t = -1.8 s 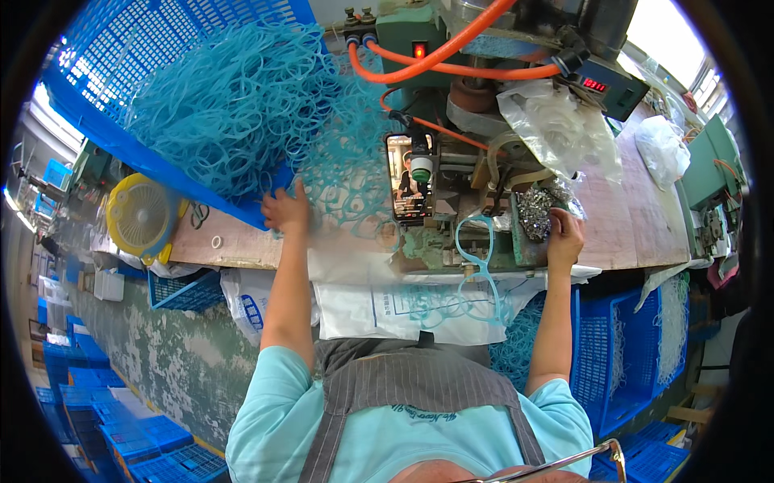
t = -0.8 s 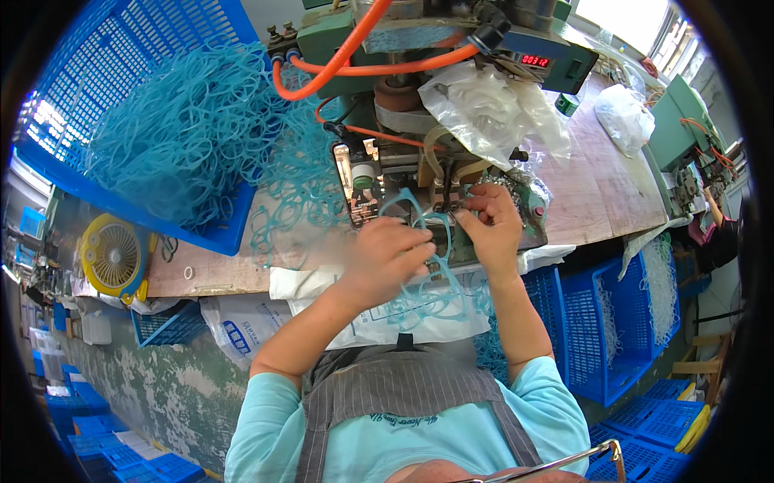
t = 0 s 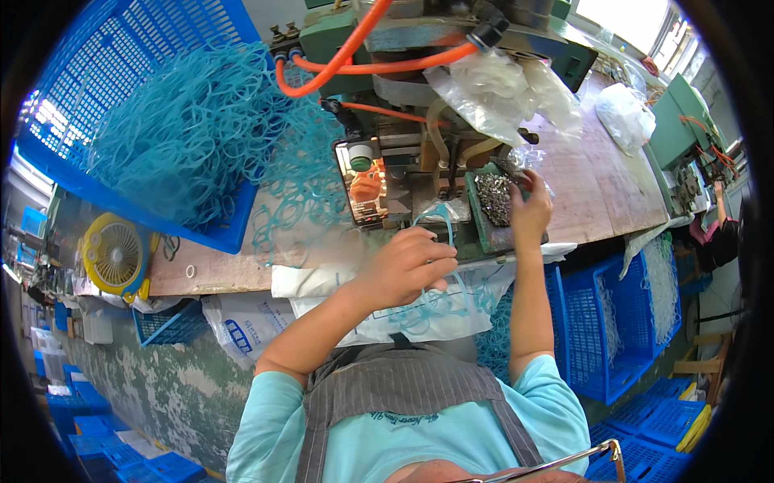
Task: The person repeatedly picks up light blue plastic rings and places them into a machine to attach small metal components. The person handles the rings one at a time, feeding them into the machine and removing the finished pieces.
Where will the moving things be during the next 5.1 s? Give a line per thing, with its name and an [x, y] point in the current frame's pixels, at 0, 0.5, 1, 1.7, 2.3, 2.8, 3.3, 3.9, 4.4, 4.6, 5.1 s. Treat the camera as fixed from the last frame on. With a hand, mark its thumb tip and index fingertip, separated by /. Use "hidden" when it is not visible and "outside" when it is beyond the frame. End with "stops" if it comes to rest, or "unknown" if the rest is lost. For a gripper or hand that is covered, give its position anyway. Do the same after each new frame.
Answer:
light blue plastic eyeglass frame: hidden hidden hidden hidden [361, 223] [351, 154] [445, 255] stops
left hand: [448, 288]/[455, 263] [441, 283]/[446, 260] [271, 231]/[266, 235] [296, 218]/[294, 213] [350, 224]/[348, 211] [354, 170]/[362, 158] [442, 277]/[454, 266] [391, 250]/[387, 233] [299, 232]/[297, 237] [281, 234]/[287, 238] [350, 235]/[351, 226]
right hand: [515, 186]/[526, 169] [510, 201]/[512, 199] [514, 200]/[516, 196] [478, 205]/[479, 192] [441, 203]/[466, 180] [442, 204]/[464, 180] [514, 189]/[522, 181] [513, 201]/[515, 202] [517, 202]/[517, 199] [515, 203]/[515, 200] [463, 210]/[471, 193]

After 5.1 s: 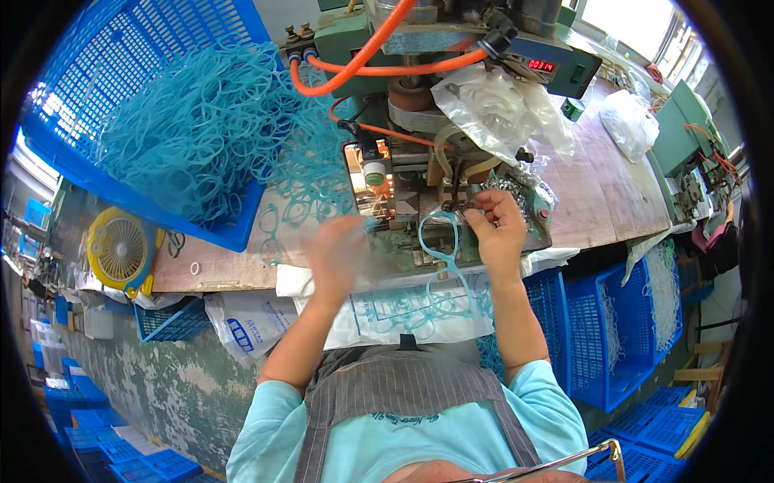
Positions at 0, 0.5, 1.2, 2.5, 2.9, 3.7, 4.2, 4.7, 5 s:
light blue plastic eyeglass frame: [360, 232] [436, 263] [453, 261] [449, 262] [449, 262] hidden hidden hidden hidden
left hand: [357, 234]/[359, 226] [446, 293]/[456, 274] [448, 280]/[455, 263] [315, 195]/[315, 196] [322, 194]/[322, 190] [454, 282]/[458, 264] [367, 230]/[372, 219] [293, 204]/[295, 200] [304, 200]/[306, 198]
right hand: [469, 213]/[477, 196] [448, 206]/[472, 178] [509, 206]/[513, 202] [473, 213]/[476, 203] [455, 210]/[477, 188] [525, 211]/[529, 202] [523, 204]/[525, 205] [525, 206]/[524, 204] [518, 205]/[518, 200]

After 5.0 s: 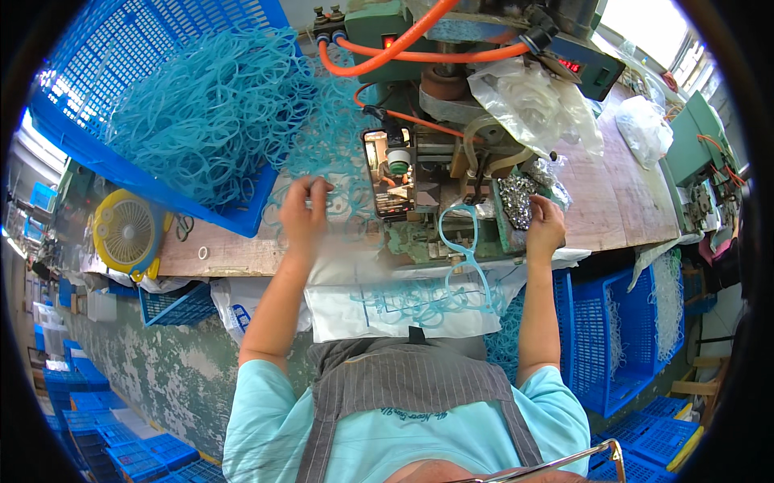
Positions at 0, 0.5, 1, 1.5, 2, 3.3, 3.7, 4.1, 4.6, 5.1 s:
light blue plastic eyeglass frame: hidden [455, 243] [453, 242] [395, 162] [396, 162] [468, 257] [468, 257] [468, 257] [468, 257] hidden
left hand: [321, 187]/[322, 185] [465, 278]/[473, 250] [464, 275]/[466, 245] [394, 166]/[403, 152] [395, 164]/[404, 154] [346, 142]/[351, 131] [334, 148]/[338, 141] [307, 181]/[309, 178] [317, 177]/[313, 177] [415, 211]/[426, 195]
right hand: [533, 203]/[534, 198] [483, 210]/[489, 198] [469, 199]/[496, 168] [479, 192]/[507, 161] [469, 200]/[497, 162] [526, 203]/[524, 197] [540, 202]/[541, 198] [529, 202]/[529, 196] [476, 208]/[491, 193] [468, 198]/[493, 177]

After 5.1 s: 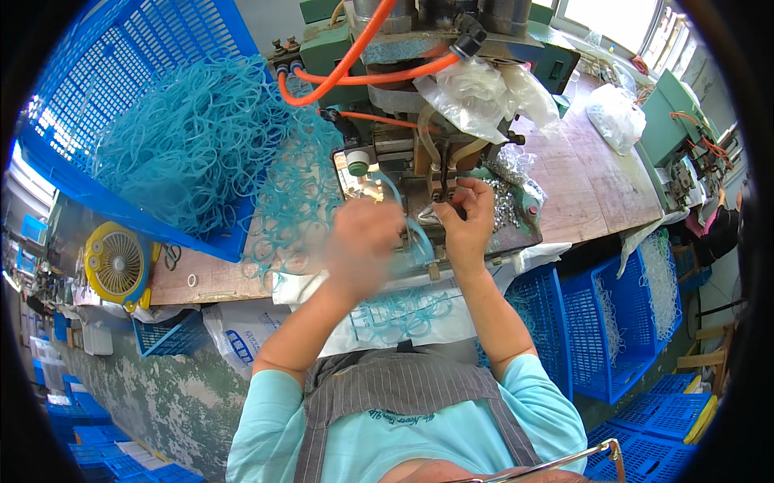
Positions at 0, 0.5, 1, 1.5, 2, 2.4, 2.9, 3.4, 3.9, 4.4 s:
light blue plastic eyeglass frame: [402, 220] [442, 256] [448, 259] [446, 260] [446, 260] [446, 260] hidden hidden hidden hidden
light blue plastic eyeglass frame: hidden hidden hidden hidden hidden [380, 234] [431, 263] [445, 256] stops
left hand: [384, 223]/[391, 207] [432, 271]/[448, 265] [435, 275]/[449, 265] [278, 185]/[269, 181] [263, 196]/[260, 195] [371, 241]/[375, 227] [441, 294]/[445, 269] [446, 285]/[449, 264] [373, 229]/[371, 217] [299, 200]/[297, 195]
right hand: [437, 206]/[460, 183] [473, 195]/[487, 180] [501, 205]/[507, 206] [501, 204]/[504, 202] [506, 205]/[506, 200] [462, 210]/[466, 199] [438, 204]/[459, 184] [506, 206]/[510, 198] [494, 207]/[498, 202] [506, 204]/[507, 200]

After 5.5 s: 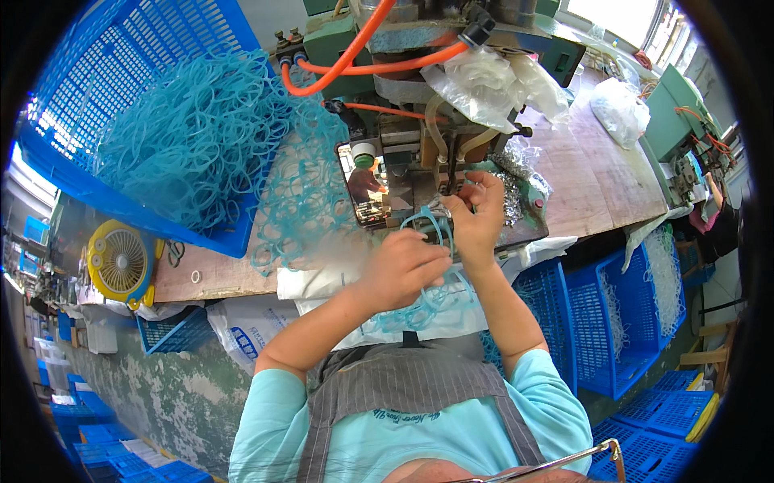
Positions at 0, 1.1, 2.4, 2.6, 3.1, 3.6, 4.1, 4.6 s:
light blue plastic eyeglass frame: [432, 256] [450, 255] [450, 255] hidden hidden hidden hidden hidden
light blue plastic eyeglass frame: hidden hidden [431, 250] [434, 257] [366, 161] [448, 252] stops
left hand: [443, 280]/[449, 261] [317, 203]/[322, 187] [443, 275]/[447, 254] [445, 284]/[448, 264] [366, 172]/[374, 162] [451, 274]/[456, 257] [426, 263]/[433, 247] [300, 224]/[299, 211]
right hand: [444, 196]/[467, 174] [511, 197]/[513, 196] [457, 200]/[467, 186] [450, 194]/[469, 178] [446, 199]/[469, 171] [515, 189]/[520, 179] [508, 196]/[512, 194] [516, 197]/[517, 194]

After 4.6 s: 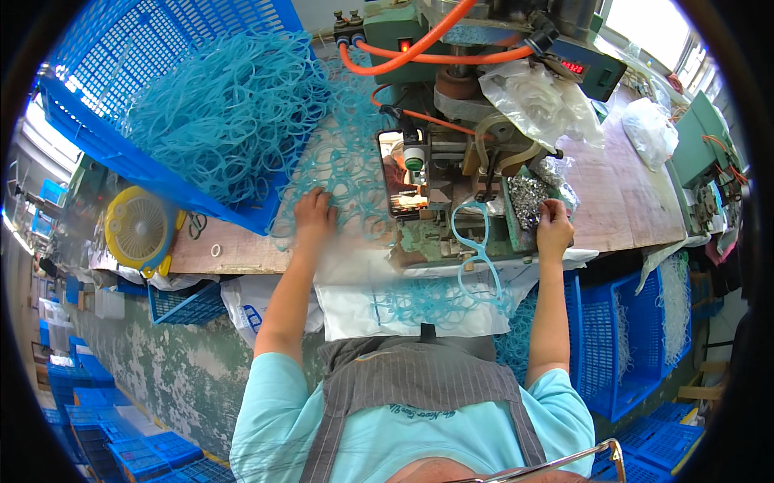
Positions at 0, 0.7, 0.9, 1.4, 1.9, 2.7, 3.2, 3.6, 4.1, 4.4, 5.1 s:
light blue plastic eyeglass frame: hidden [440, 231] [461, 237] [473, 252] [467, 241] [478, 250] [478, 250] [478, 250] [478, 250] hidden hidden
left hand: [329, 208]/[329, 194] [451, 250]/[467, 233] [470, 265]/[485, 245] [480, 276]/[492, 256] [474, 257]/[480, 241] [436, 240]/[438, 221] [315, 189]/[309, 194] [352, 183]/[352, 181] [473, 266]/[484, 244] [474, 278]/[485, 257] [475, 270]/[483, 250]
right hand: [546, 205]/[547, 201] [508, 201]/[511, 192] [490, 210]/[506, 193] [482, 195]/[506, 175] [490, 196]/[510, 176] [538, 202]/[541, 201] [543, 202]/[542, 198] [523, 198]/[522, 190] [488, 206]/[506, 186] [481, 193]/[502, 175] [532, 203]/[536, 201]

